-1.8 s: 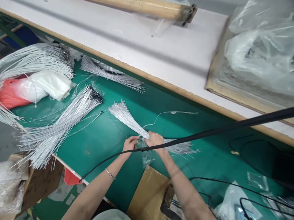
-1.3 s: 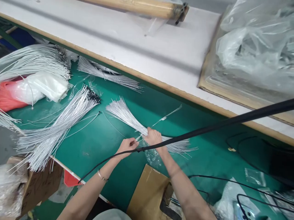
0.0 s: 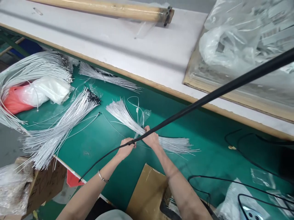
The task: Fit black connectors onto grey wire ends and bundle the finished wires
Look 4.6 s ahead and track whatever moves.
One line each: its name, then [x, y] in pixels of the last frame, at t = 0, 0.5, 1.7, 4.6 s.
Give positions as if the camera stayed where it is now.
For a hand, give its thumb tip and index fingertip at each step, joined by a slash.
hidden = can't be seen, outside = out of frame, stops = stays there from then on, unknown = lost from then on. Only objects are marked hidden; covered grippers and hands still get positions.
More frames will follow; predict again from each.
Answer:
bundle of grey wires without connectors: [146, 134] [144, 135] [140, 149] [140, 141]
clear plastic tie strip: [140, 130] [134, 174] [127, 169] [142, 139]
single wire with white tag: [137, 109] [137, 109] [137, 109] [148, 140]
left hand: [139, 141]/[137, 143] [126, 183]/[115, 202] [124, 168]/[123, 171] [147, 132]/[147, 128]
right hand: [142, 135]/[144, 131] [140, 135]/[142, 132] [136, 151]/[139, 145] [145, 139]/[148, 135]

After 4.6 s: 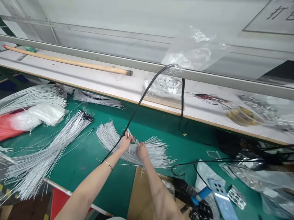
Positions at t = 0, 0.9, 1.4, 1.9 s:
clear plastic tie strip: [131, 141] [129, 202] outside [93, 125]
single wire with white tag: [136, 142] [129, 173] [90, 196] [86, 109]
left hand: [134, 134]/[134, 133] [134, 187]/[133, 188] [97, 200]/[99, 201] [72, 167]/[69, 166]
right hand: [135, 144]/[137, 141] [130, 168]/[126, 176] [91, 188]/[96, 199] [84, 112]/[87, 112]

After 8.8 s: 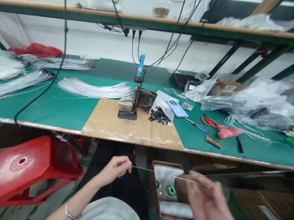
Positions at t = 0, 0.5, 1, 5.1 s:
thin solder wire: [145, 169] [106, 185] [114, 150] hidden
left hand: [134, 164]/[130, 175] [85, 172]/[81, 183] [117, 145]/[112, 155] [109, 90]/[105, 89]

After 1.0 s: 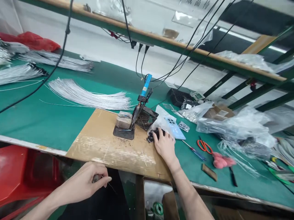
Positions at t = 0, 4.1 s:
left hand: [111, 177]/[103, 188] [107, 100]/[102, 97]
right hand: [154, 134]/[156, 129] [164, 147]/[159, 155]

